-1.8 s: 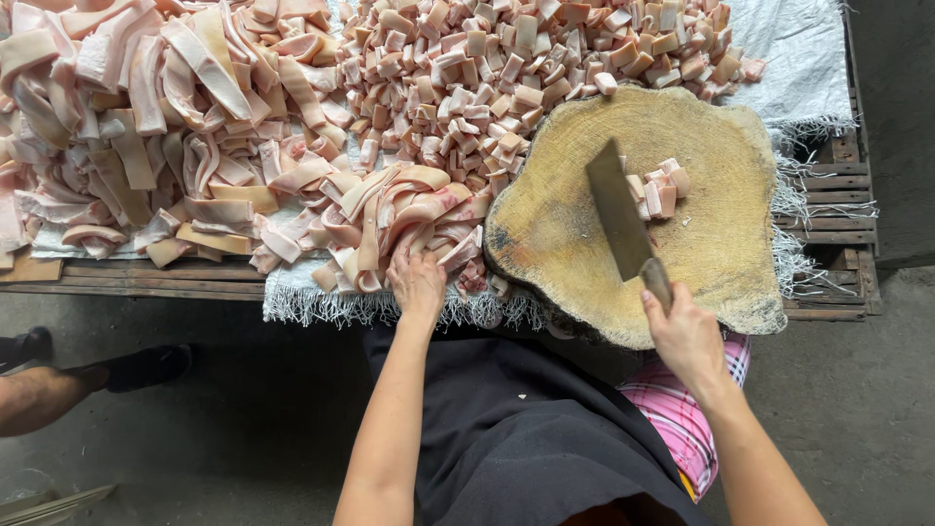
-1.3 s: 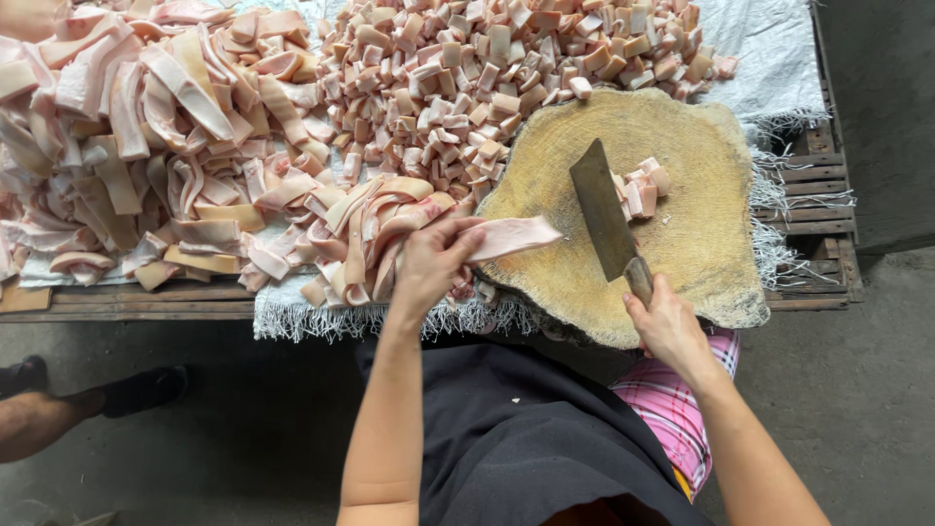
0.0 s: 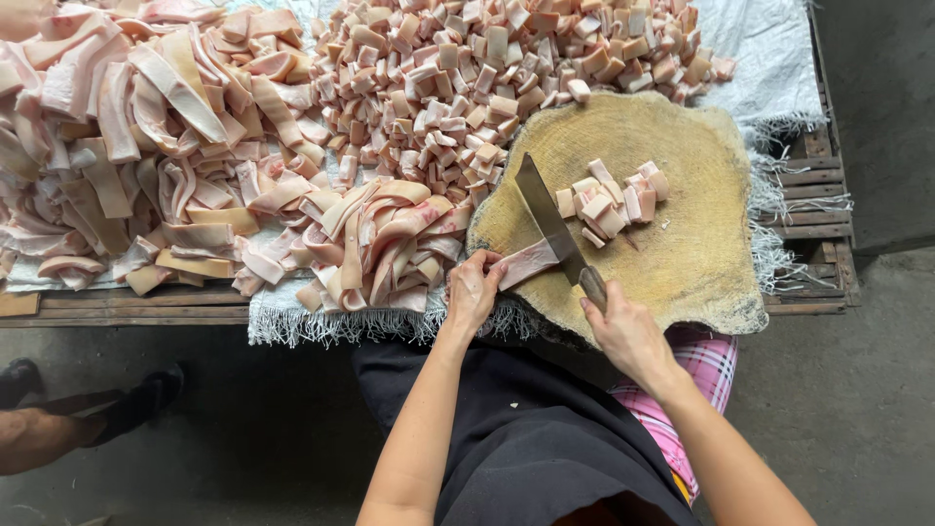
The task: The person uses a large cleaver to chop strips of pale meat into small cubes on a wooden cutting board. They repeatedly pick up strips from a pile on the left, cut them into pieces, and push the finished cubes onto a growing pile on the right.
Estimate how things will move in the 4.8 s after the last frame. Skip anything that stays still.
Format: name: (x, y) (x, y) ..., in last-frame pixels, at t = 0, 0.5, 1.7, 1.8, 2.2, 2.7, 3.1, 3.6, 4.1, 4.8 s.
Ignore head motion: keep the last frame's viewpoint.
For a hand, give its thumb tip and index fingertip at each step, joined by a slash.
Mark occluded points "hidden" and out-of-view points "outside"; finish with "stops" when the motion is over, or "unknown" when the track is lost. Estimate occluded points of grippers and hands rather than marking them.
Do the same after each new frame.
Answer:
large steel cleaver: (554, 226) (572, 179) (586, 156) (541, 219) (579, 195) (536, 242) (601, 223) (597, 221) (569, 182) (580, 159)
pale pork skin strip: hidden hidden hidden hidden hidden hidden (387, 210) (523, 241) (518, 253) (512, 259)
left hand: (502, 260)/(498, 255) (510, 257)/(507, 254) (514, 246)/(514, 238) (517, 249)/(515, 242) (499, 244)/(497, 230) (391, 251)/(381, 237) (406, 208)/(398, 202) (507, 229)/(516, 250) (491, 260)/(480, 263) (493, 263)/(484, 261)
right hand: (586, 295)/(605, 293) (590, 284)/(609, 281) (601, 284)/(617, 279) (572, 295)/(594, 290) (605, 278)/(617, 286) (579, 307)/(594, 296) (623, 291)/(648, 292) (618, 291)/(643, 288) (608, 279)/(626, 277) (614, 263)/(628, 265)

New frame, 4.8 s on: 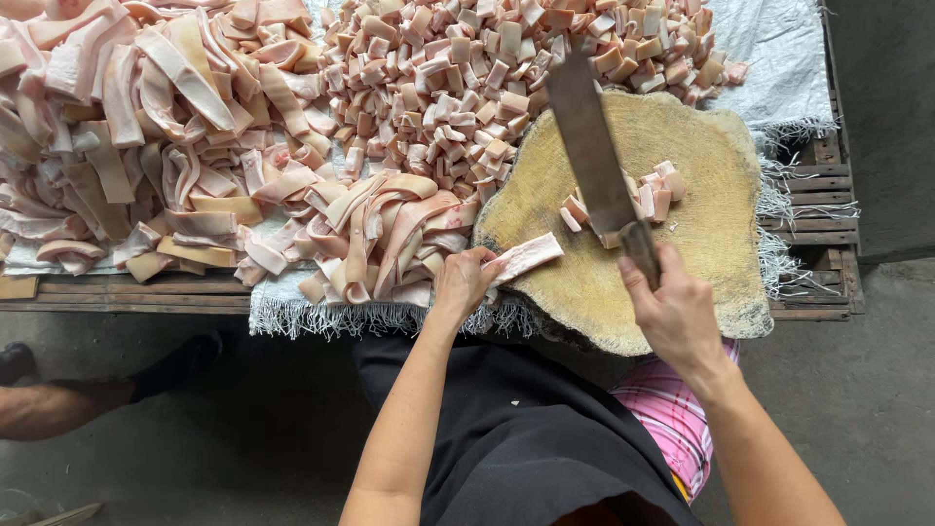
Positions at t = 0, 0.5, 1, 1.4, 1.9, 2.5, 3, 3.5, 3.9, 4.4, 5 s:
large steel cleaver: (596, 161) (565, 218) (554, 223) (613, 127) (585, 221) (561, 220) (600, 163) (607, 204) (560, 231) (598, 192) (607, 215)
pale pork skin strip: (522, 259) (524, 260) (529, 260) (540, 251) (517, 257) (539, 256) (549, 255) (557, 252) (553, 258) (552, 255) hidden
left hand: (503, 262)/(493, 259) (513, 258)/(501, 260) (525, 255)/(513, 254) (530, 237)/(517, 245) (502, 260)/(492, 254) (522, 255)/(513, 249) (535, 256)/(527, 247) (542, 252)/(543, 239) (539, 247)/(533, 238) (502, 241)/(501, 225) (398, 231)/(392, 223)
right hand: (627, 265)/(641, 268) (599, 287)/(612, 285) (586, 292)/(604, 289) (617, 277)/(631, 272) (614, 292)/(629, 292) (592, 292)/(611, 292) (606, 282)/(622, 282) (629, 290)/(643, 292) (589, 304)/(612, 301) (616, 291)/(626, 300) (627, 288)/(644, 292)

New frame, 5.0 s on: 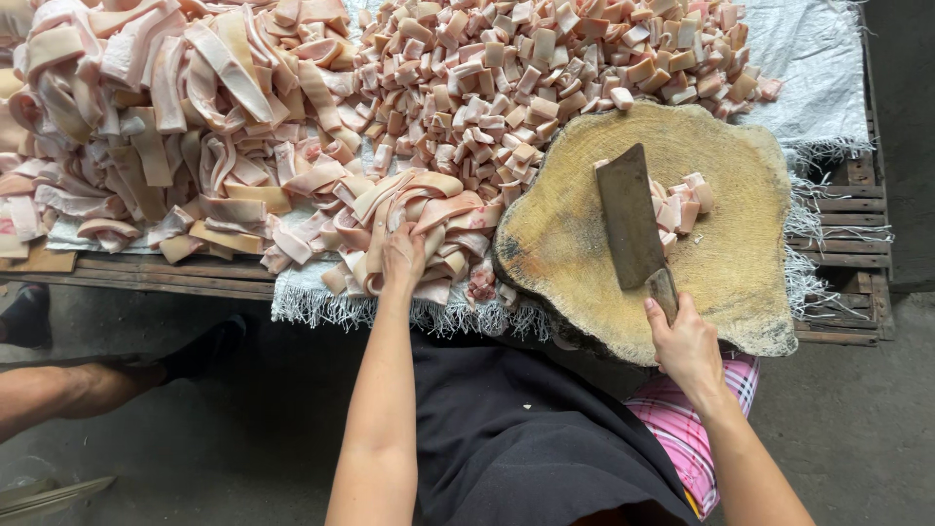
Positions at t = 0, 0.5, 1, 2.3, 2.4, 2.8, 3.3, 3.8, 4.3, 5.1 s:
large steel cleaver: (633, 228) (639, 230) (640, 230) (603, 188) (620, 136) (579, 219) (657, 124) (594, 212) (576, 225) (609, 197)
pink-streaked pork skin strip: (446, 212) (455, 246) (457, 219) (522, 261) (524, 260) (520, 264) (530, 265) (517, 264) (529, 256) (525, 260)
left hand: (421, 232)/(415, 224) (448, 214)/(434, 200) (443, 238)/(434, 223) (504, 260)/(493, 263) (505, 262)/(496, 264) (502, 267)/(492, 264) (514, 267)/(504, 263) (502, 266)/(495, 262) (513, 259)/(506, 255) (524, 256)/(514, 253)
right hand: (650, 302)/(666, 307) (649, 300)/(671, 304) (650, 301)/(671, 307) (631, 292)/(646, 281) (634, 283)/(653, 273) (610, 292)/(626, 288) (655, 274)/(672, 266) (622, 292)/(641, 289) (605, 296)/(625, 289) (635, 288)/(648, 287)

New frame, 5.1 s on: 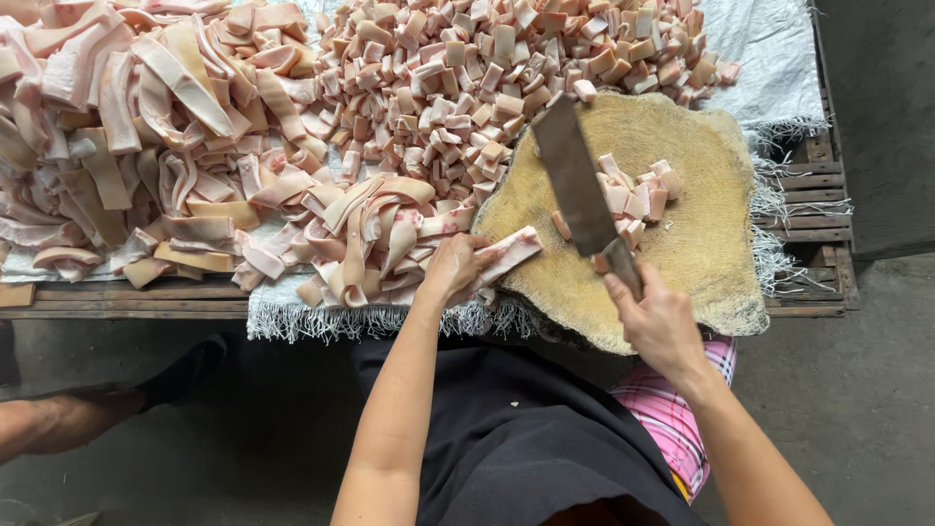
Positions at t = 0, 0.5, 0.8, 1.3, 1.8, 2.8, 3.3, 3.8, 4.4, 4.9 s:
large steel cleaver: (580, 190) (551, 224) (598, 126) (581, 221) (590, 223) (607, 126) (599, 147) (569, 217) (549, 230) (540, 211)
pink-streaked pork skin strip: (503, 257) (512, 257) (517, 254) (521, 251) (524, 244) (522, 247) (519, 248) (517, 251) (515, 255) (520, 258)
left hand: (501, 254)/(492, 251) (515, 250)/(499, 247) (510, 225)/(491, 236) (519, 215)/(505, 232) (504, 261)/(484, 243) (501, 255)/(487, 245) (508, 254)/(496, 242) (508, 257)/(496, 246) (511, 256)/(500, 246) (513, 264)/(501, 253)
right hand: (610, 279)/(623, 277) (587, 296)/(605, 296) (608, 273)/(622, 266) (608, 296)/(629, 294) (612, 294)/(630, 297) (603, 266)/(618, 256) (624, 273)/(641, 274) (601, 290)/(613, 289) (588, 306)/(604, 301) (564, 291)/(588, 278)

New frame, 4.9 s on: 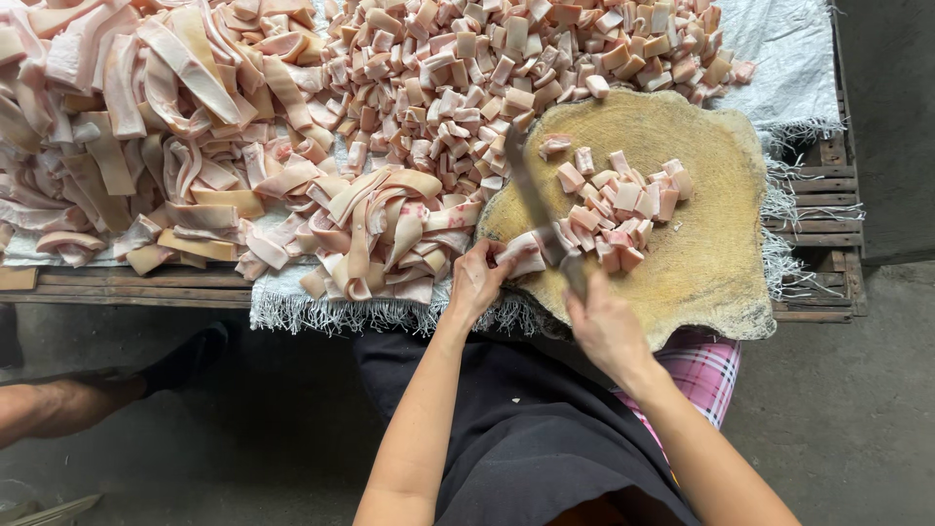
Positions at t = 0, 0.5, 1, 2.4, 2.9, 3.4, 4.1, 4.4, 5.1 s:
large steel cleaver: (541, 207) (636, 122) (574, 197) (525, 225) (709, 170) (648, 188) (558, 55) (604, 172) (600, 171)
pink-streaked pork skin strip: (520, 254) (527, 246) (525, 252) (516, 256) (521, 235) hidden hidden hidden hidden
bunch of chopped pork cubes: (619, 207) (619, 207) (619, 207) (619, 207) (619, 207) (595, 179) (467, 35) (474, 27) (474, 27)
left hand: (513, 260)/(500, 249) (514, 253)/(502, 242) (519, 254)/(507, 243) (521, 263)/(514, 249) (519, 233)/(509, 222) (612, 226)/(597, 182) (477, 63)/(436, 7) (514, 138)/(497, 94) (466, 83)/(453, 69)
right hand: (564, 288)/(588, 275) (616, 277)/(633, 262) (600, 279)/(612, 277) (566, 297)/(580, 285) (700, 268)/(710, 276) (640, 269)/(661, 267) (575, 158)/(588, 159) (617, 245)/(633, 248) (615, 247)/(633, 238)

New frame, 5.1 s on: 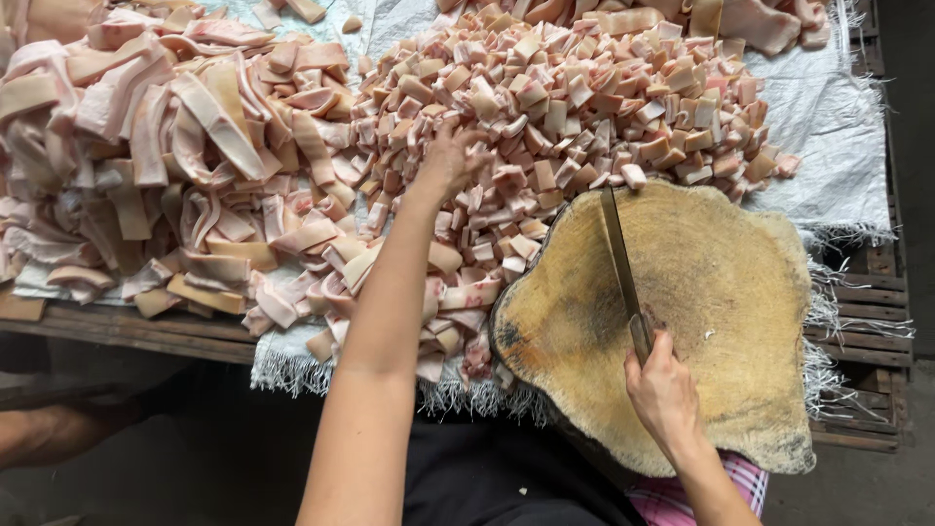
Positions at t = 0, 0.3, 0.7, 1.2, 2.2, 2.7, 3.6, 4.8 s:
large steel cleaver: (622, 266) (642, 280) (631, 319) (638, 318) (609, 263) (618, 257) (558, 309) (552, 317)
pale pork skin strip: hidden hidden (388, 281) (419, 287) (527, 341) (518, 341) (524, 343) (529, 339)
left hand: (490, 158)/(478, 140) (377, 232)/(375, 225) (399, 285)/(393, 270) (408, 272)/(421, 262) (485, 355)/(480, 346) (485, 351)/(479, 340) (500, 348)/(496, 341) (519, 337)/(511, 325)
right hand: (632, 350)/(652, 340) (658, 371)/(673, 367) (642, 403)/(668, 397) (646, 402)/(672, 401) (611, 395)/(631, 384) (637, 385)/(651, 373) (582, 387)/(605, 379) (582, 400)/(603, 395)

